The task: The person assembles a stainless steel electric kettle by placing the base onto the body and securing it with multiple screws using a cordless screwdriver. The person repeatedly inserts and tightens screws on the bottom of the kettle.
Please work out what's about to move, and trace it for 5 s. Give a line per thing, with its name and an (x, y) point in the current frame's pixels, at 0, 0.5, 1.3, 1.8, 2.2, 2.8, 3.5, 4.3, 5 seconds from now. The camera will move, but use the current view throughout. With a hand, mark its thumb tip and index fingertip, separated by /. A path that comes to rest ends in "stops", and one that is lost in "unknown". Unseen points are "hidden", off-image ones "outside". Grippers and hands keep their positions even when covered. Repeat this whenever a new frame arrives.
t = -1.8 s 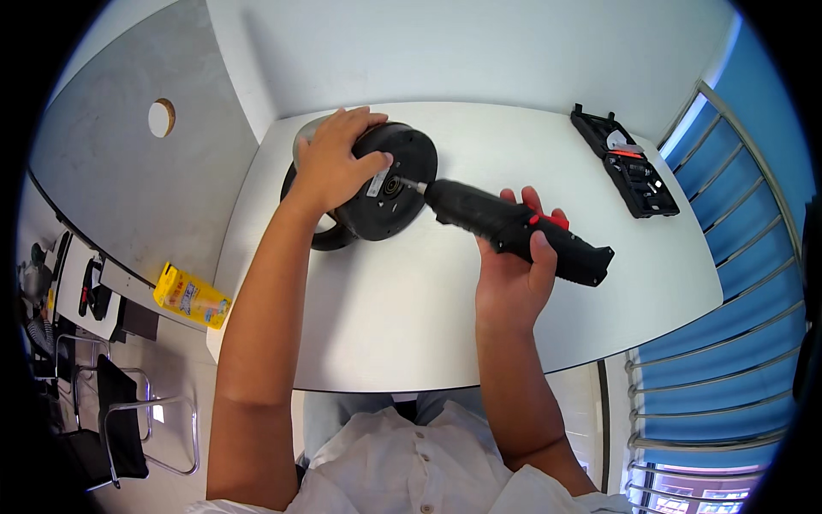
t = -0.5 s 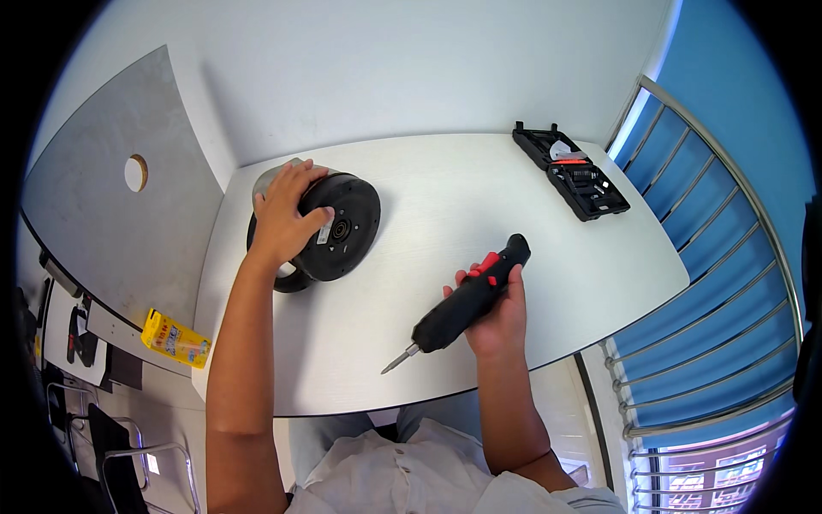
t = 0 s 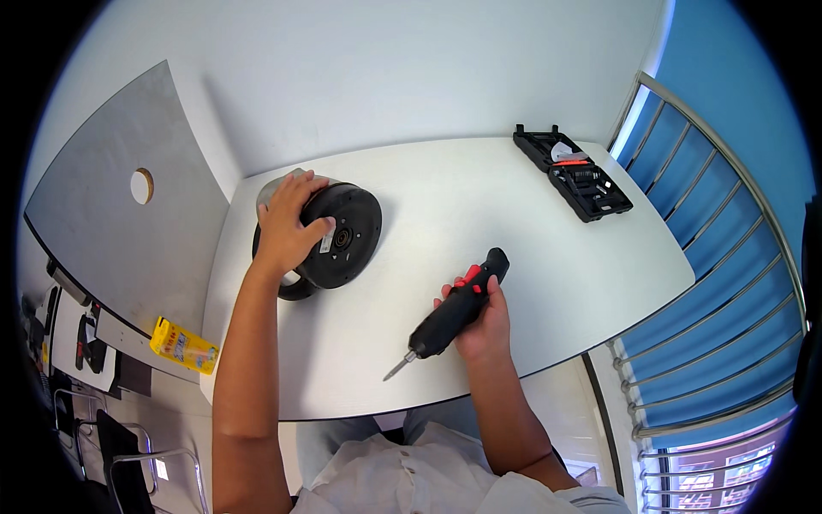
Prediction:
black and red cordless screwdriver: (456, 310) (458, 306) (568, 239) (440, 272) (432, 269) stops
right hand: (492, 275)/(472, 271) (477, 279)/(475, 266) (608, 244)/(603, 222) (446, 291)/(478, 247) (444, 287)/(471, 245) (441, 284)/(469, 246) (435, 282)/(467, 250) (429, 281)/(463, 248) (435, 279)/(470, 245)

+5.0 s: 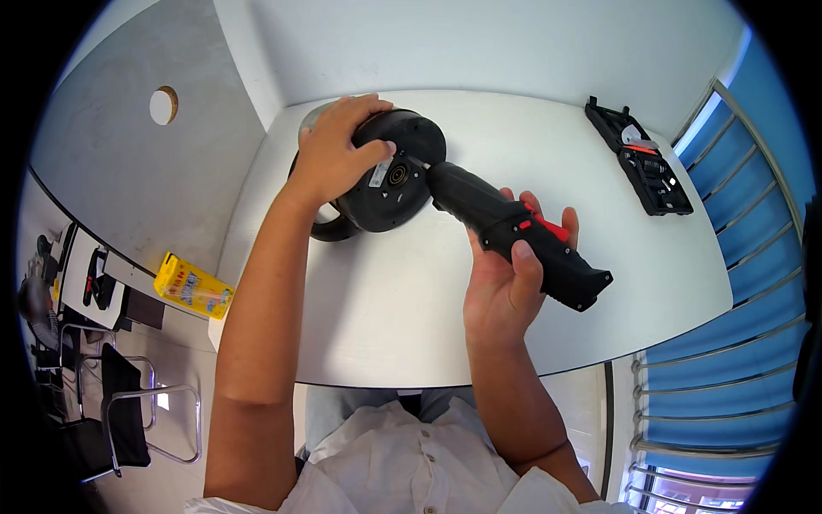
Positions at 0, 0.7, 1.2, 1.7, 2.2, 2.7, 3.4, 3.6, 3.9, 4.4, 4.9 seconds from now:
stainless steel electric kettle: (337, 166) (340, 168) (339, 168) (339, 164) (338, 165) (337, 165) (336, 166) (335, 166) (335, 166) (335, 167) (352, 159)
black and red cordless screwdriver: (511, 231) (511, 234) (510, 231) (528, 240) (521, 244) (516, 240) stops
left hand: (386, 151)/(385, 110) (386, 151)/(385, 110) (386, 150)/(385, 109) (384, 152)/(383, 111) (383, 151)/(383, 109) (386, 151)/(383, 109) (380, 152)/(380, 110) (381, 152)/(380, 110) (390, 150)/(385, 110) (380, 151)/(382, 110) (373, 155)/(351, 98)
right hand: (515, 245)/(557, 212) (515, 248)/(557, 221) (519, 246)/(560, 219) (542, 262)/(575, 222) (537, 254)/(559, 228) (528, 247)/(555, 223) (528, 243)/(546, 228) (529, 242)/(545, 228) (526, 244)/(545, 229) (520, 247)/(547, 225) (534, 241)/(547, 221)

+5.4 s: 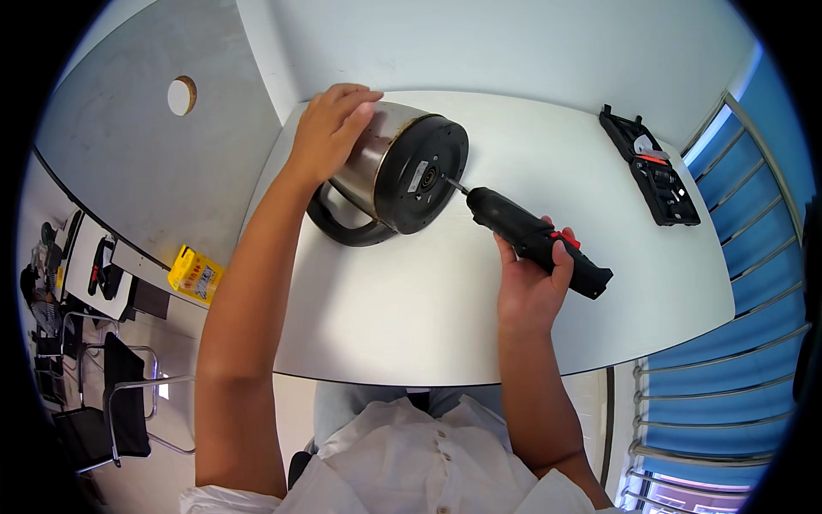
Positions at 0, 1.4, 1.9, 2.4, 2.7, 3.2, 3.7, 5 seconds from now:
stainless steel electric kettle: (366, 161) (364, 148) (363, 147) (361, 150) (361, 151) (358, 150) (359, 153) (368, 192)
round black kettle base: (425, 175) (422, 156) (421, 155) (418, 158) (418, 158) (417, 158) (419, 160) (445, 205)
black and red cordless screwdriver: (532, 238) (545, 188) (547, 189) (560, 183) (594, 179) (584, 184) (599, 207) (567, 237)
left hand: (376, 112)/(382, 96) (392, 88)/(395, 99) (393, 85)/(398, 99) (386, 91)/(388, 98) (383, 93)/(387, 98) (382, 91)/(387, 99) (386, 94)/(390, 100) (425, 128)/(424, 118)
right hand: (557, 242)/(566, 226) (560, 192)/(566, 175) (558, 190)/(567, 173) (582, 186)/(582, 168) (626, 182)/(614, 168) (629, 182)/(620, 168) (644, 202)/(635, 177) (606, 246)/(612, 212)

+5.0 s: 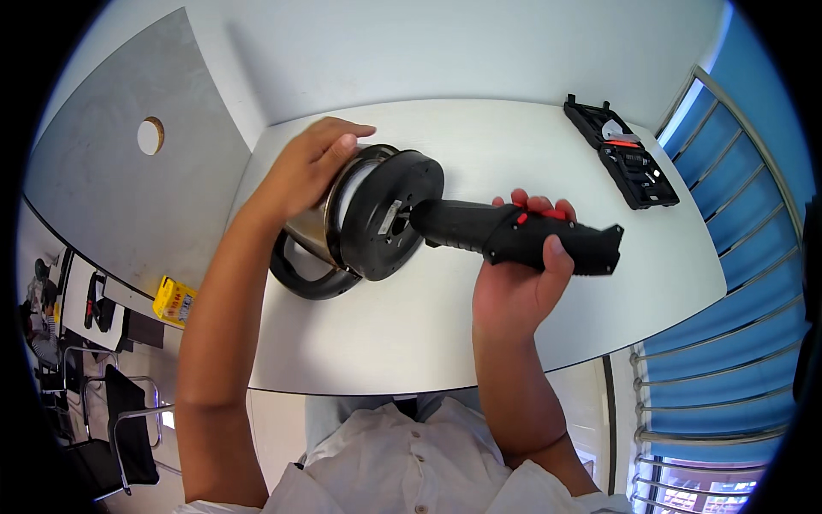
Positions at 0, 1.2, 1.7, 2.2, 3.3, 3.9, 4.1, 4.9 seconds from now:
stainless steel electric kettle: (321, 212) (319, 212) (307, 213) (300, 217) (322, 214) stops
round black kettle base: (396, 216) (380, 227) (376, 227) (385, 225) (396, 213) (419, 213) (424, 216) (397, 210)
black and red cordless screwdriver: (510, 235) (553, 254) stops
left hand: (365, 145)/(370, 133) (354, 205)/(384, 163) (368, 195)/(383, 164) (360, 149)/(390, 147) (360, 157)/(366, 146) (361, 163)/(361, 150) (366, 169)/(364, 149) (358, 163)/(364, 149)
right hand: (554, 240)/(563, 203) (565, 284)/(530, 269) (416, 231)/(450, 193) (411, 184)/(440, 178) (425, 188)/(438, 177) (413, 229)/(432, 195) (422, 241)/(434, 204) (373, 244)/(413, 192)

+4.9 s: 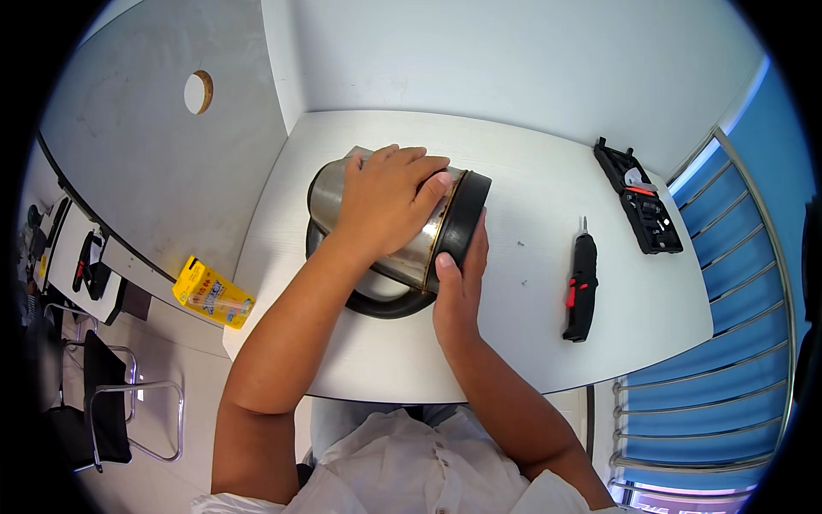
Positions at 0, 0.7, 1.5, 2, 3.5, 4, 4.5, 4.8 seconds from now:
round black kettle base: (462, 229) (455, 240) (447, 244) (440, 243) (444, 235) (438, 230) stops
small silver screw: (520, 243) (520, 243) (520, 243) (520, 243) (520, 243) (508, 239) (480, 212) (465, 210)
left hand: (440, 178)/(438, 163) (467, 234)/(439, 175) (459, 242)/(453, 178) (447, 242)/(457, 179) (441, 215)/(449, 169) (428, 207)/(439, 162) (440, 201)/(443, 160) (441, 200)/(443, 158)
right hand: (438, 258)/(476, 213) (497, 226)/(490, 204) (491, 200)/(476, 185) (487, 196)/(472, 180) (441, 280)/(480, 224) (520, 241)/(517, 242) (487, 219)/(476, 213) (469, 210)/(464, 204)

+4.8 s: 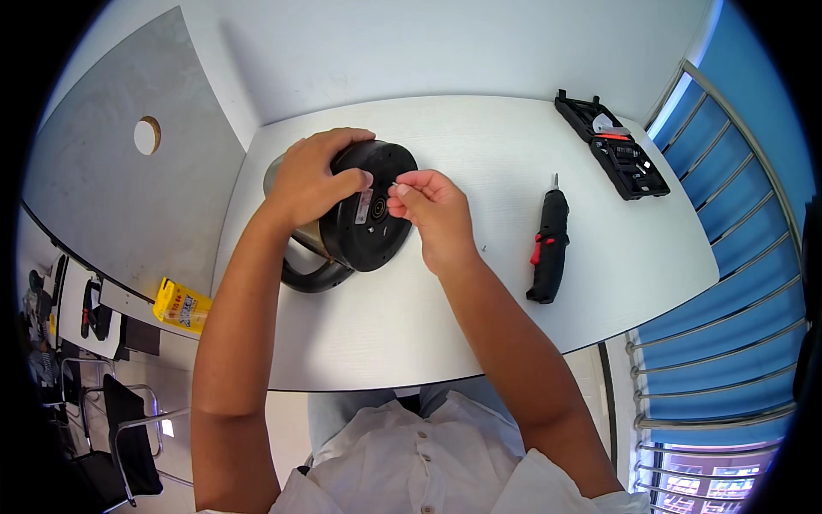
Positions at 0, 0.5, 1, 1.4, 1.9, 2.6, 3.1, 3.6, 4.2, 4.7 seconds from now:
right hand: (402, 184)/(398, 180) (387, 182)/(385, 182) (384, 186)/(384, 185) (381, 186)/(388, 189) (388, 191)/(395, 188) (387, 191)/(395, 193) (392, 195)/(399, 191) (385, 190)/(395, 194) (386, 190)/(396, 193) (495, 226)/(494, 222)

